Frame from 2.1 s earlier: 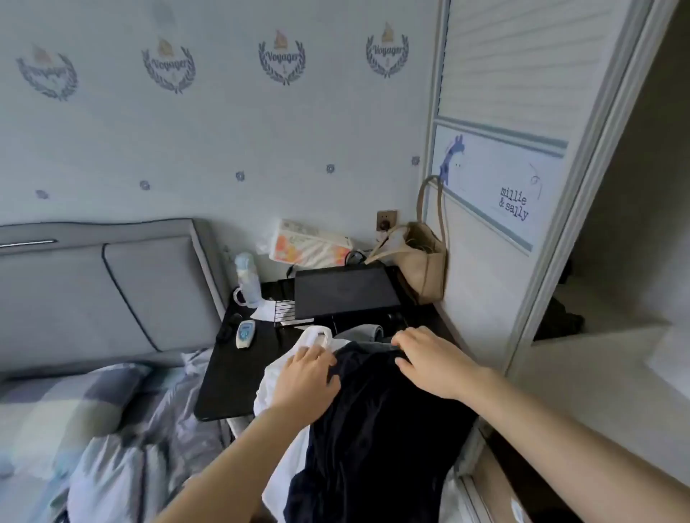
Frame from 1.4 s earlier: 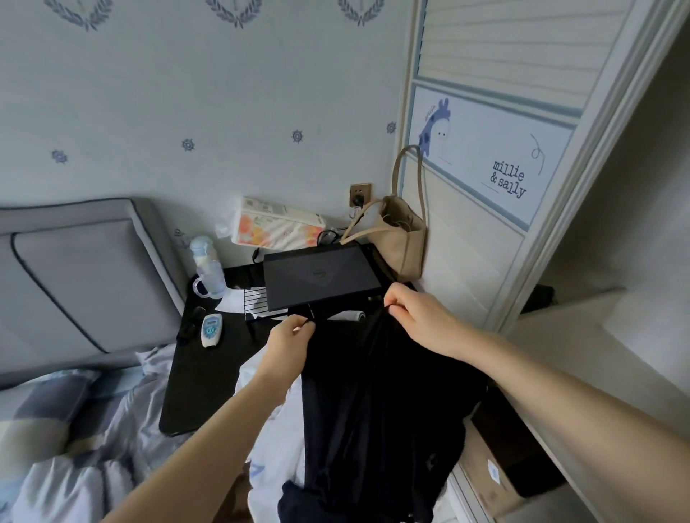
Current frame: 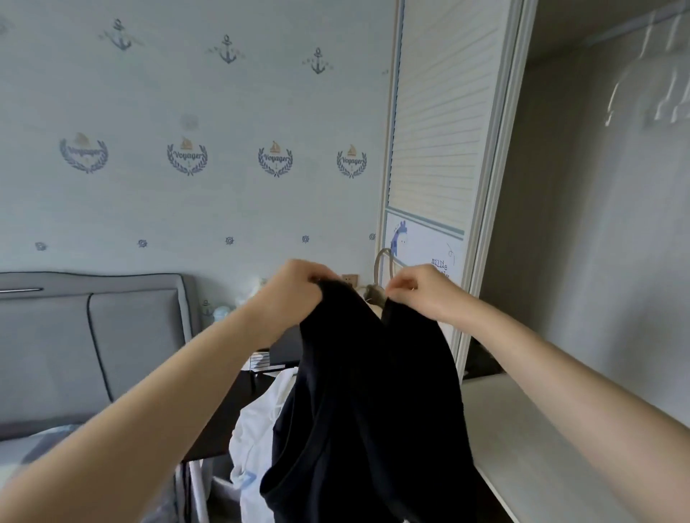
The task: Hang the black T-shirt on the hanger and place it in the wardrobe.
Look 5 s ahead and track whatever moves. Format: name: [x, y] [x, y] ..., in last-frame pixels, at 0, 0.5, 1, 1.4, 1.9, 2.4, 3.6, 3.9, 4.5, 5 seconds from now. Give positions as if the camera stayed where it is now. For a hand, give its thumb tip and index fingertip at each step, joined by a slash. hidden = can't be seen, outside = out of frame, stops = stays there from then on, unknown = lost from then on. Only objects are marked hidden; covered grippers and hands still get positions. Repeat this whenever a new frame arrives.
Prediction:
black T-shirt: [372, 410] [348, 369] [382, 366] [399, 370] [472, 348] [498, 283] [476, 214] [478, 214] [478, 241] [475, 291]
white wire hanger: [617, 97] [617, 97] [617, 97] [617, 97] [617, 97] [617, 97] [600, 97] [596, 96] [530, 197] [572, 250]
left hand: [305, 297]/[349, 292] [355, 241]/[372, 248] [326, 244]/[343, 244] [354, 280]/[348, 280] [414, 215]/[415, 212] [479, 177]/[481, 183] [503, 148]/[504, 156] [503, 153]/[507, 160] [508, 173]/[511, 178] [514, 199]/[503, 211]
right hand: [387, 292]/[385, 294] [366, 287]/[374, 270] [493, 265]/[476, 272] [530, 275]/[525, 284] [582, 274]/[572, 272] [583, 245]/[573, 240] [605, 86]/[609, 90] [621, 75]/[604, 78] [557, 170]/[561, 167] [625, 220]/[601, 226]

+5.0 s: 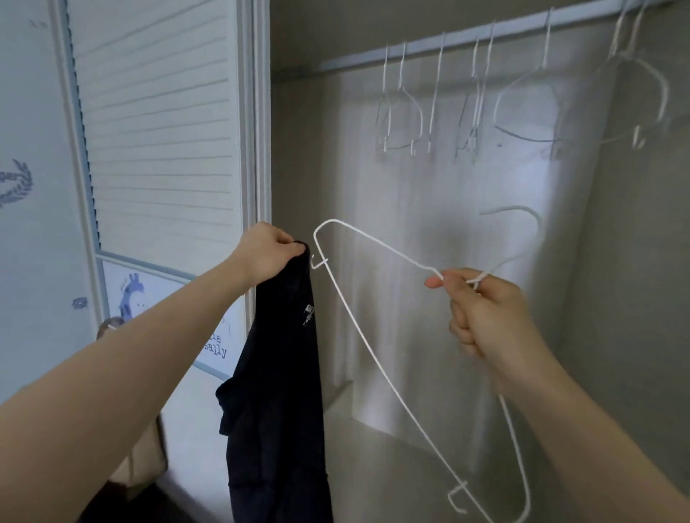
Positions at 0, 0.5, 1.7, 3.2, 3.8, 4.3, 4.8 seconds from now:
black T-shirt: [278, 399] [312, 512] [339, 408] [396, 407] [393, 400] [421, 377] [514, 363]
white wire hanger: [431, 345] outside [469, 256] [425, 258] [437, 235] [434, 195] [533, 178]
left hand: [300, 245]/[289, 262] [335, 301]/[317, 325] [389, 214]/[386, 234] [377, 236]/[364, 265] [328, 226]/[321, 257] [317, 229]/[317, 249] [406, 243]/[397, 262]
right hand: [448, 274]/[430, 286] [498, 354]/[484, 375] [387, 395]/[384, 372] [498, 287]/[497, 290] [509, 261]/[508, 285] [563, 241]/[531, 277] [644, 210]/[621, 249]

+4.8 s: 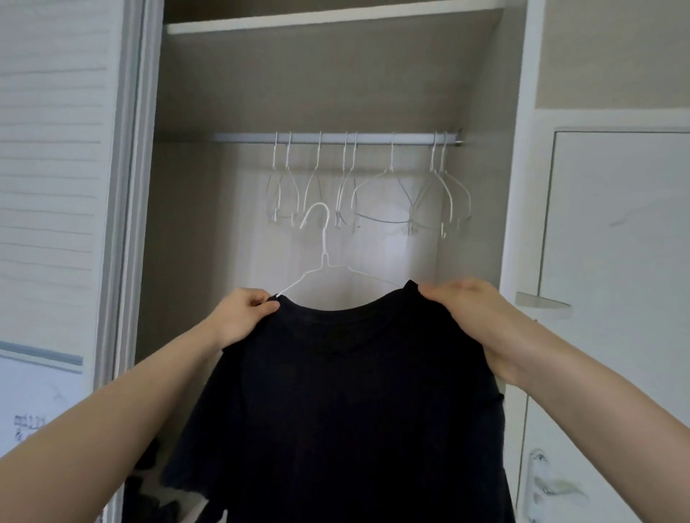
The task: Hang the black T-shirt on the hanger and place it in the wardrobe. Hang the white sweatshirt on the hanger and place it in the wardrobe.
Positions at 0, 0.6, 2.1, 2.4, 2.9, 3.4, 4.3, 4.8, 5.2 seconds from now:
black T-shirt: [350, 410] [432, 366] [427, 301] [411, 277] [396, 260] [418, 306] [500, 334] stops
white wire hanger: [326, 270] [412, 247] [417, 180] [406, 150] [406, 153] [427, 170] hidden hidden hidden
white wire hanger: [453, 196] [453, 196] [371, 192] [386, 195] stops
white wire hanger: [434, 202] [434, 202] [338, 196] [318, 202] [318, 202] [318, 202] hidden hidden hidden
white wire hanger: [385, 199] [385, 199] [344, 194] [334, 200] [334, 200] [334, 200] hidden hidden hidden
left hand: [276, 304]/[266, 322] [383, 275]/[394, 271] [363, 212]/[365, 227] [365, 227]/[351, 202] [408, 250]/[406, 240] [414, 268]/[417, 263] [204, 457]/[206, 462] unknown
right hand: [414, 288]/[405, 315] [464, 253]/[468, 285] [451, 194]/[440, 205] [431, 157]/[422, 165] [426, 155]/[417, 159] [441, 174]/[452, 178] [267, 395]/[274, 373] outside unknown

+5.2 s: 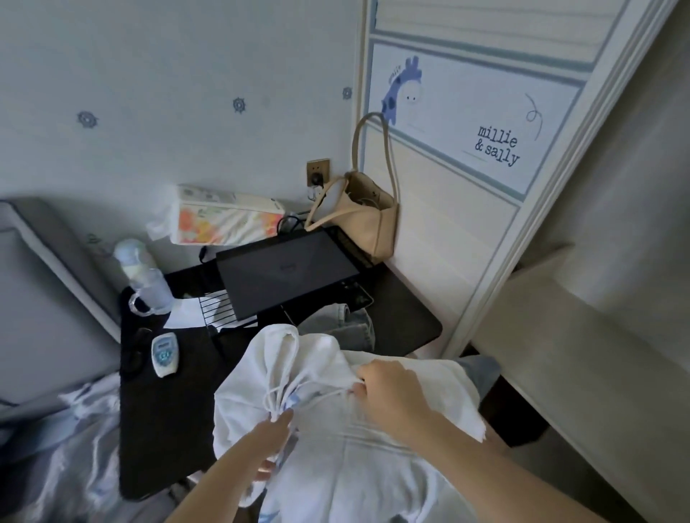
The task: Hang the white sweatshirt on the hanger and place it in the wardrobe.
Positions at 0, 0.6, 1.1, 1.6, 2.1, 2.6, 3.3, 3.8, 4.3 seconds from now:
white hooded sweatshirt with blue letters: [345, 437] [379, 447] hidden hidden hidden hidden hidden hidden hidden
left hand: [290, 409]/[283, 437] [295, 348]/[311, 355] [532, 497]/outside outside outside outside/[577, 449] unknown
right hand: [351, 376]/[365, 385] [409, 304]/[420, 310] [621, 419]/[563, 440] [568, 509]/[543, 502] unknown

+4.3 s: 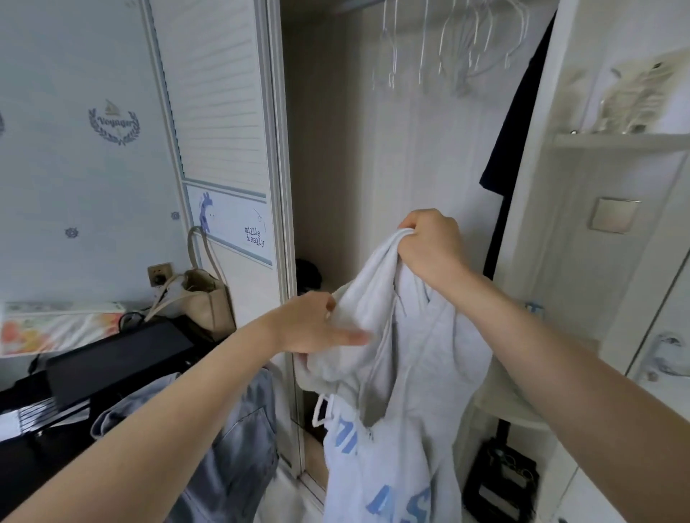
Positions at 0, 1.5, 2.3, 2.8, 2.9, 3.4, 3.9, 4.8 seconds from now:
white hooded sweatshirt with blue letters: [394, 394] [344, 266] [341, 202] [356, 181] [361, 180] [367, 184] [346, 224] [303, 319]
white wire hanger: [505, 32] [505, 32] [501, 42] [547, 26] [545, 25] outside [556, 71] [435, 337]
left hand: [373, 336]/[341, 324] [323, 197]/[337, 202] [344, 125]/[346, 126] [352, 119]/[361, 125] [355, 121]/[363, 130] [361, 127]/[368, 135] [354, 157]/[358, 162] [320, 219]/[317, 226]
right hand: [416, 243]/[398, 238] [409, 199]/[418, 208] [426, 49]/[430, 64] [511, 3]/[506, 23] [497, 2]/[497, 20] outside [471, 72]/[471, 88] [381, 253]/[370, 256]

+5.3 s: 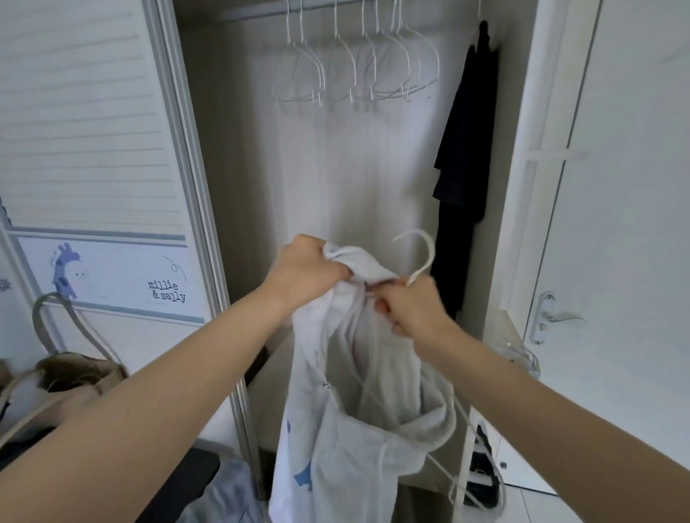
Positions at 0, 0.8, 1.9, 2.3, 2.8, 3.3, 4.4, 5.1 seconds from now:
white hooded sweatshirt with blue letters: [350, 404] [366, 401] [261, 373] [300, 392] [322, 373] [283, 368] [271, 393] [281, 395]
white wire hanger: [415, 356] [408, 231] [245, 243] [279, 283] [276, 230] [246, 229] [272, 269] [274, 256]
left hand: [348, 269]/[340, 272] [380, 252]/[350, 272] [194, 256]/[185, 271] [247, 287]/[229, 298] [249, 255]/[228, 281] [224, 253]/[221, 264] [245, 279]/[219, 296] [250, 279]/[222, 292]
right hand: [378, 294]/[375, 301] [408, 200]/[410, 213] [402, 355]/[408, 348] [409, 301]/[407, 303] [410, 270]/[429, 276] [422, 257]/[409, 263] [373, 327]/[357, 305] [332, 269]/[342, 274]

